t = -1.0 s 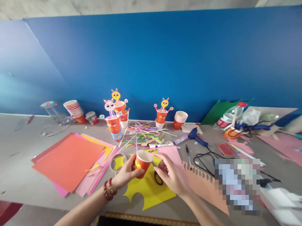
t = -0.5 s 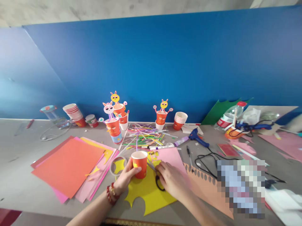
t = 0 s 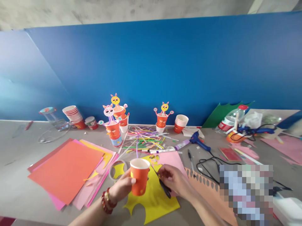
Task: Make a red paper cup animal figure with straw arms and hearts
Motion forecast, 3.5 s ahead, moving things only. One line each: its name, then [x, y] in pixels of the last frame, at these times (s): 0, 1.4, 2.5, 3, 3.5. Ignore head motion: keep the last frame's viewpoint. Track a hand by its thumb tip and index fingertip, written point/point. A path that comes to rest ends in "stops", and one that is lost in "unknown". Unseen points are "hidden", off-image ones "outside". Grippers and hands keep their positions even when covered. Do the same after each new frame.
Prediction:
red paper cup: [139, 177] [149, 175] [141, 161] [141, 161] [143, 157]
black-handled scissors: [161, 182] [167, 173] [166, 183] [162, 187] [169, 189]
left hand: [136, 182]/[145, 164] [146, 178]/[153, 167] [138, 157]/[144, 157] [141, 159]/[145, 160] [142, 155]/[146, 152]
right hand: [162, 178]/[160, 177] [161, 172]/[158, 164] [162, 176]/[157, 166] [157, 185]/[152, 178] [162, 185]/[159, 181]

